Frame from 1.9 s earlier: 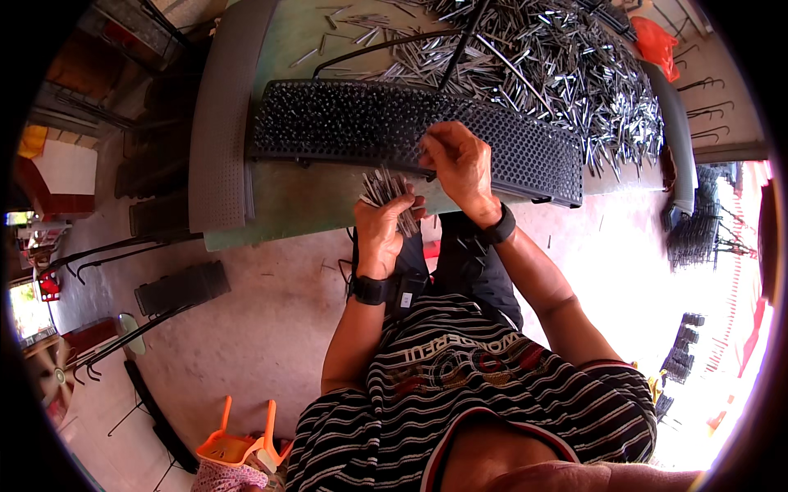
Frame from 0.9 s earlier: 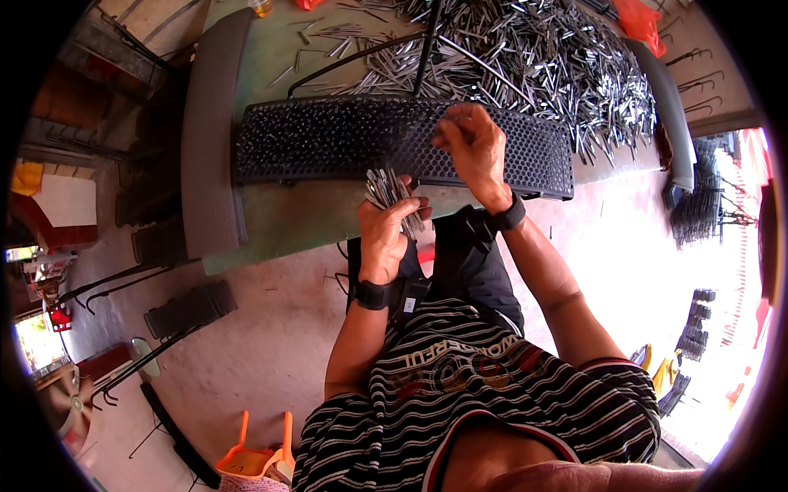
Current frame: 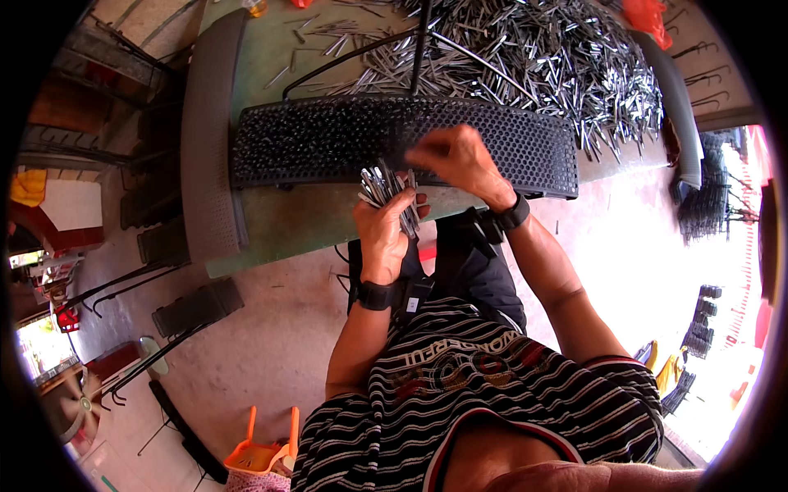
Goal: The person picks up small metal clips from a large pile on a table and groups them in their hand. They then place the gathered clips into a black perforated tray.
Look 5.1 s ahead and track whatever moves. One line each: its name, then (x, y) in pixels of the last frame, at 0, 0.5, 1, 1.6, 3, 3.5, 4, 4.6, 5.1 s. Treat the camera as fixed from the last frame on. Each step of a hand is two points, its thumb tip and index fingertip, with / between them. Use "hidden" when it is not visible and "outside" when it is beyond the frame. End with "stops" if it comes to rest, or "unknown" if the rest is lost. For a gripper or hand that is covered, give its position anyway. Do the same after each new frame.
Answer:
bunch of metal clips: (387, 191) (404, 181) (410, 181) (410, 182) (404, 187) (408, 186) (404, 188) (400, 190) (394, 189)
left hand: (412, 188)/(407, 176) (428, 182)/(423, 171) (435, 188)/(430, 174) (437, 189)/(430, 176) (429, 190)/(423, 184) (434, 190)/(427, 181) (429, 190)/(423, 183) (428, 194)/(420, 181) (420, 188)/(411, 178)
right hand: (418, 150)/(424, 148) (438, 160)/(437, 161) (457, 93)/(462, 89) (428, 142)/(430, 147) (458, 102)/(459, 98) (477, 101)/(480, 98) (464, 96)/(466, 96) (468, 99)/(473, 92) (444, 118)/(448, 113)

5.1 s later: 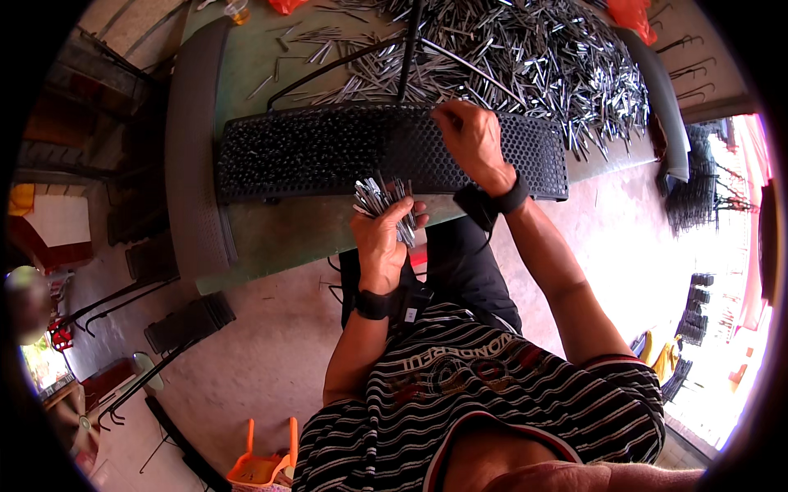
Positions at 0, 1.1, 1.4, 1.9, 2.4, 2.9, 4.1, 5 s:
left hand: (409, 198)/(399, 187) (407, 197)/(400, 188) (407, 201)/(400, 189) (402, 202)/(394, 191) (413, 202)/(405, 188) (406, 204)/(400, 194) (409, 209)/(407, 196) (397, 188)/(397, 187)
right hand: (431, 125)/(435, 120) (411, 162)/(418, 157) (431, 137)/(431, 135) (425, 117)/(429, 113) (424, 135)/(424, 132) (419, 125)/(422, 120) (431, 119)/(428, 125) (417, 148)/(415, 155)

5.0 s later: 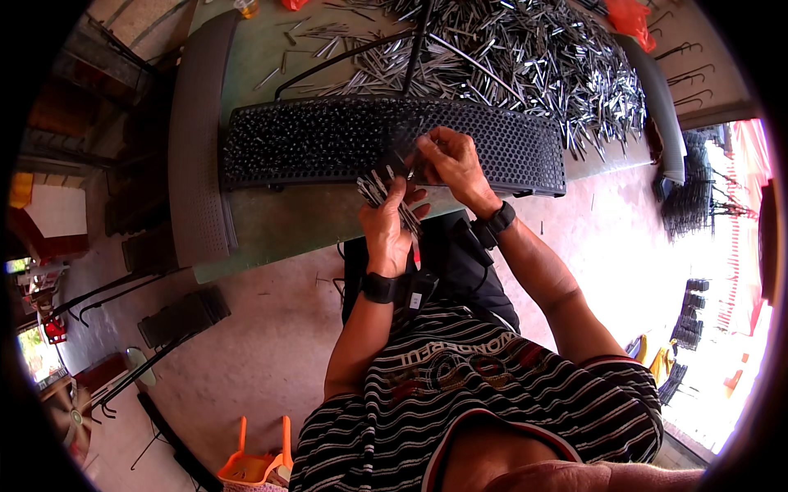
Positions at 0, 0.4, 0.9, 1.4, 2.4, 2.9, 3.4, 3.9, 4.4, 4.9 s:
left hand: (401, 178)/(401, 178) (400, 196)/(400, 191) (393, 202)/(394, 195) (393, 200)/(392, 194) (404, 199)/(402, 193) (401, 198)/(403, 193) (399, 199)/(399, 198) stops
right hand: (422, 139)/(420, 147) (431, 113)/(440, 101) (412, 126)/(413, 119) (431, 155)/(430, 148) (407, 153)/(413, 147) (409, 148)/(412, 143) (432, 114)/(435, 108) (416, 132)/(415, 127) (416, 123)/(417, 114) (411, 133)/(414, 128)

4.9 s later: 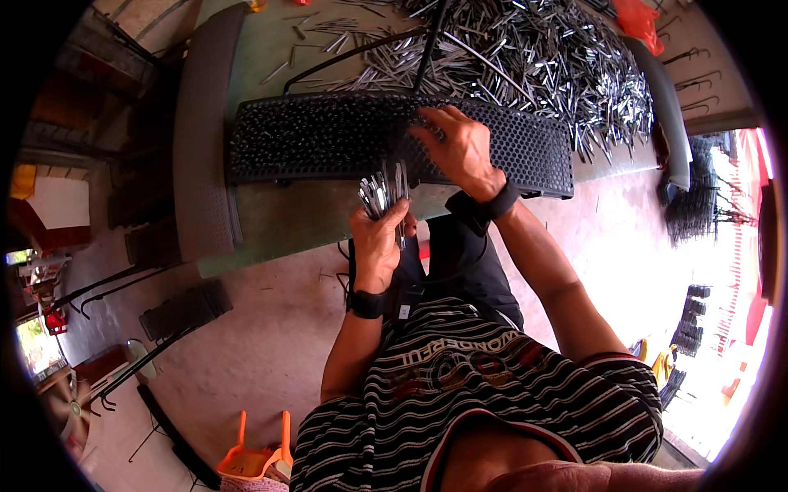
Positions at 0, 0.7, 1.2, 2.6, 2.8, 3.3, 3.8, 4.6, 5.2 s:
right hand: (420, 130)/(424, 126) (436, 118)/(439, 112) (408, 154)/(418, 155) (417, 130)/(418, 126) (408, 150)/(413, 147) (408, 169)/(409, 169) (423, 124)/(429, 116) (412, 160)/(417, 159) (433, 125)/(436, 120)

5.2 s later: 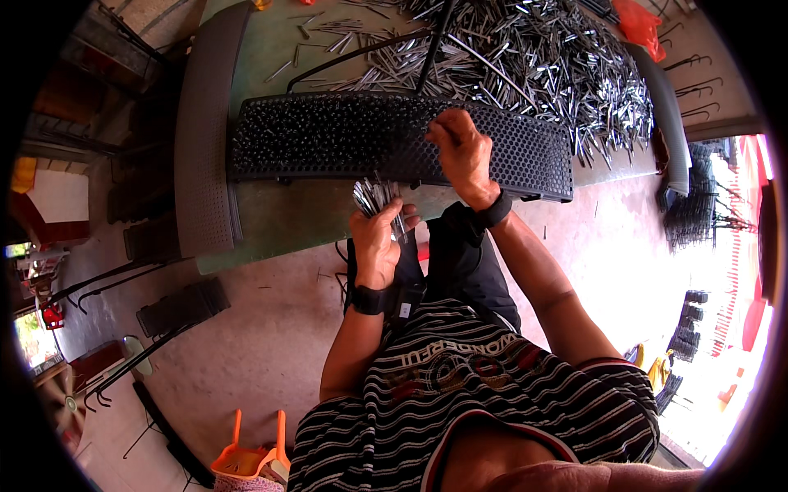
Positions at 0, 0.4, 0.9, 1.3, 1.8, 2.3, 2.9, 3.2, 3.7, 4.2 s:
right hand: (435, 127)/(438, 122) (414, 166)/(418, 163) (419, 163)/(419, 161) (419, 135)/(425, 127) (414, 144)/(411, 137) (407, 170)/(411, 164) (413, 143)/(414, 138) (406, 158)/(412, 154) (422, 147)/(420, 151) (411, 142)/(410, 136)

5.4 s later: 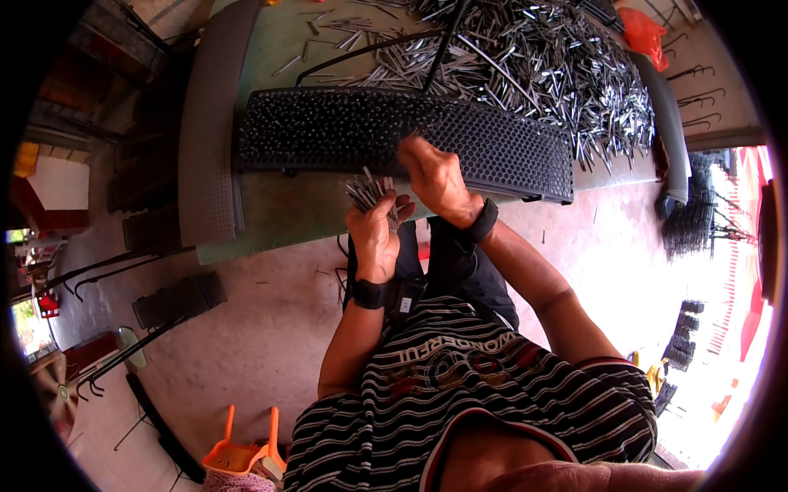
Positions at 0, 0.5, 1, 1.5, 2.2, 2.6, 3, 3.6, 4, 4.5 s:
bunch of metal clips: (371, 193) (385, 190) (382, 190) (382, 191) (381, 192) (387, 191) (383, 192) stops
left hand: (391, 192)/(386, 184) (406, 191)/(399, 180) (401, 193)/(398, 187) (403, 189)/(401, 182) (404, 191)/(400, 184) (406, 187)/(403, 179) (406, 193)/(401, 185) stops
right hand: (405, 157)/(404, 150) (431, 151)/(432, 149) (430, 135)/(430, 130) (419, 174)/(420, 171) (426, 141)/(425, 135) (417, 171)/(419, 172) (440, 140)/(440, 138) (421, 146)/(423, 142) (431, 143)/(432, 138) (421, 150)/(422, 143)

